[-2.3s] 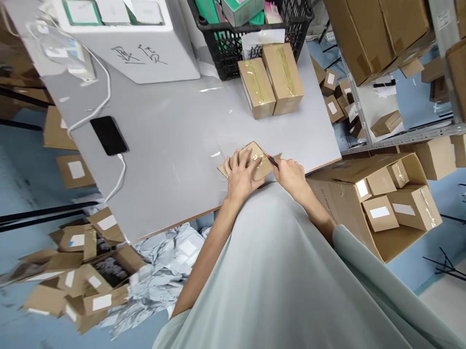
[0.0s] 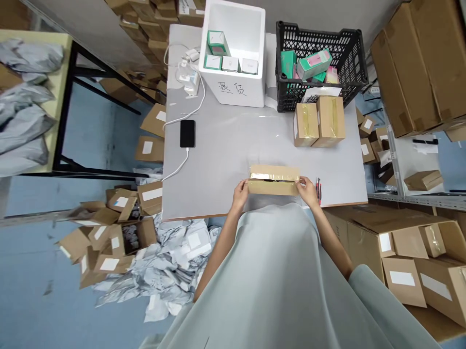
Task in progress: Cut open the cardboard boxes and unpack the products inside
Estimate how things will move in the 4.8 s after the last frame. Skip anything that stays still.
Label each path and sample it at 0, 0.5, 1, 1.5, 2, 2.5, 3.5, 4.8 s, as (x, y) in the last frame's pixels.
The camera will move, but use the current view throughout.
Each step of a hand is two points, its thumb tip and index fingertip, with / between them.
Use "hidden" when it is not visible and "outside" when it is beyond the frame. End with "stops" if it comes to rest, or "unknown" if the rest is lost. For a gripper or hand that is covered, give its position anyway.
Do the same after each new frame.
left hand: (248, 180)/(251, 180) (247, 194)/(243, 192) (253, 199)/(241, 182) (251, 182)/(244, 164) (252, 186)/(248, 177) (279, 191)/(283, 175) (260, 184)/(258, 168) (262, 186)/(265, 169)
right hand: (296, 181)/(296, 178) (290, 175)/(290, 166) (282, 170)/(289, 161) (295, 181)/(300, 165) (296, 187)/(293, 182) (289, 176)/(285, 174) (274, 177)/(273, 178) (283, 185)/(280, 178)

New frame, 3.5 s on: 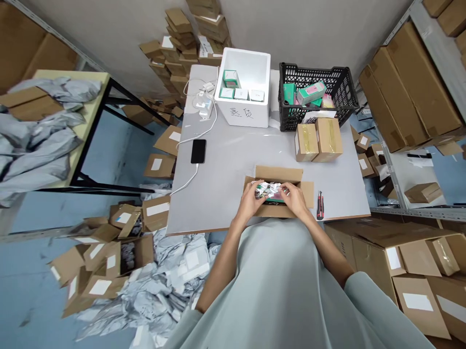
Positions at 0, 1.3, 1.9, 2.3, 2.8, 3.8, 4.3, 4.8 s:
green and pink product box: (272, 195) (276, 196) (279, 196) (279, 193) (248, 150) (250, 164) stops
green and white crumpled paper: hidden (223, 193) (223, 193) (223, 193) (223, 193) (218, 190) (240, 192) (216, 191)
white crumpled paper wad: hidden hidden hidden (249, 220) (249, 220) (248, 221) (244, 223) (239, 224)
left hand: (265, 196)/(264, 181) (268, 198)/(271, 182) (263, 200)/(270, 192) (254, 199)/(265, 186) (228, 164)/(232, 144) (233, 199)/(225, 186) (253, 200)/(253, 191) (225, 194)/(218, 186)
right hand: (279, 189)/(278, 190) (287, 197)/(284, 191) (292, 196)/(289, 192) (296, 199)/(292, 186) (270, 155)/(262, 140) (228, 225)/(219, 214) unknown

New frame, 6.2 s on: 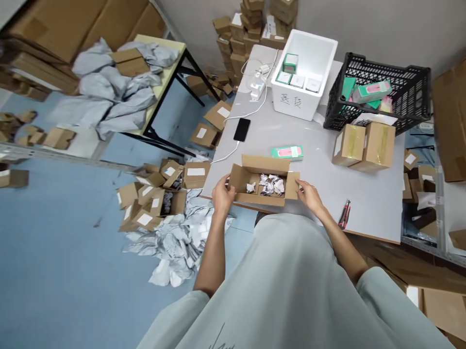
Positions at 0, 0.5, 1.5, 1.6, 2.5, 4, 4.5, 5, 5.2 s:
small cardboard shipping box: (264, 182) (225, 178) stops
green and pink product box: (287, 152) (287, 152) (297, 191) (300, 194) (301, 189) (300, 188) (301, 192) (306, 190) (308, 186)
left hand: (231, 187)/(230, 174) (207, 173)/(199, 163) (284, 192)/(287, 173) (287, 199)/(295, 183) (291, 199)/(296, 197) (293, 201)/(288, 192) (287, 182)/(291, 187) (306, 198)/(303, 187) (302, 201)/(307, 195)
right hand: (299, 191)/(293, 180) (268, 180)/(265, 170) (314, 202)/(311, 194) (317, 208)/(313, 199) (321, 177)/(311, 172) (322, 187)/(321, 180) (321, 205)/(317, 188) (311, 213)/(304, 200) (318, 212)/(303, 200)

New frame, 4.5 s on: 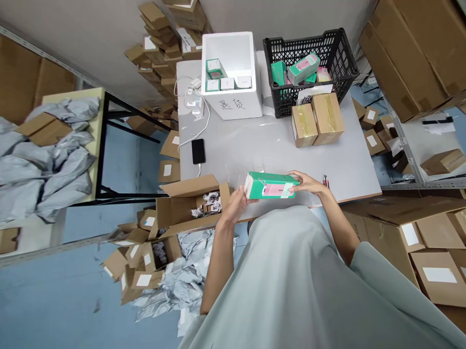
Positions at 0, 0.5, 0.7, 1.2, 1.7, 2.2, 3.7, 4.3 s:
green and pink product box: (272, 186) (274, 183) (274, 179) (268, 178) (279, 183) (275, 181) (271, 186) (262, 195)
left hand: (243, 185)/(255, 187) (269, 192)/(268, 182) (264, 197)/(274, 188) (268, 198)/(259, 179) (266, 197)/(272, 191) (276, 202)/(274, 192) (270, 206)/(261, 193) (254, 219)/(259, 205)
right hand: (289, 192)/(283, 176) (280, 204)/(274, 193) (283, 201)/(270, 194) (282, 189)/(277, 177) (283, 183)/(281, 169) (280, 178)/(283, 164) (270, 184)/(275, 170) (262, 195)/(272, 177)

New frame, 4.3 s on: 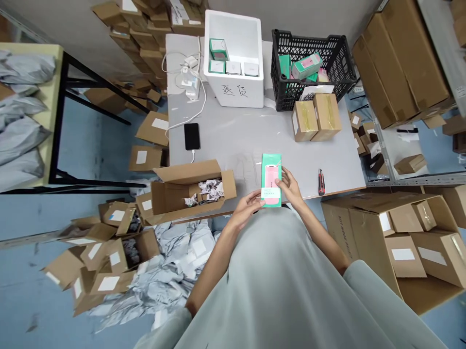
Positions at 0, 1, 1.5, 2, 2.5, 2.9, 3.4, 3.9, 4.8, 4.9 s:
green and pink product box: (272, 180) (264, 179) (264, 183) (264, 178) (264, 178) (269, 176) (268, 171) (282, 171) (288, 118) (288, 113)
left hand: (266, 201)/(266, 191) (256, 199)/(253, 186) (254, 203)/(257, 191) (261, 202)/(249, 186) (260, 198)/(255, 187) (260, 192)/(258, 182) (266, 189)/(258, 179) (273, 180)/(275, 177) (305, 108)/(294, 108) (308, 102)/(297, 102)
right hand: (274, 179)/(279, 165) (259, 181)/(268, 164) (263, 185)/(265, 171) (254, 184)/(270, 166) (264, 181)/(272, 165) (269, 177)/(276, 164) (266, 177)/(279, 162) (283, 172)/(288, 162) (312, 114)/(306, 116) (316, 108)/(309, 111)

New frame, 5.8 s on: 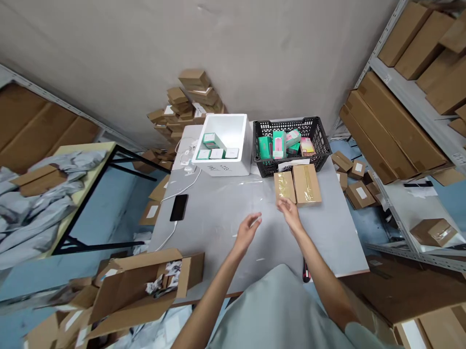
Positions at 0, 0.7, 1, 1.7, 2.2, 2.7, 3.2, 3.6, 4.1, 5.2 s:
small cardboard shipping box: (144, 286) (144, 286) (158, 284) outside hidden hidden hidden hidden hidden hidden
larger taped cardboard box: (307, 184) (307, 184) (307, 184) (307, 184) (307, 184) (307, 184) (307, 184) (307, 183) (319, 208) (221, 269)
left hand: (263, 218)/(260, 216) (174, 291)/(184, 291) (89, 323)/(85, 317) outside outside (150, 297)/(155, 295) (238, 270)/(238, 268) (260, 260)/(259, 259) (265, 262)/(266, 257) (189, 271)/(201, 267)
right hand: (278, 201)/(278, 199) (201, 283)/(212, 273) (168, 300)/(190, 288) outside outside (198, 297)/(207, 292) (279, 250)/(281, 245) (295, 202)/(312, 192) (309, 227)/(328, 218) (237, 300)/(253, 254)

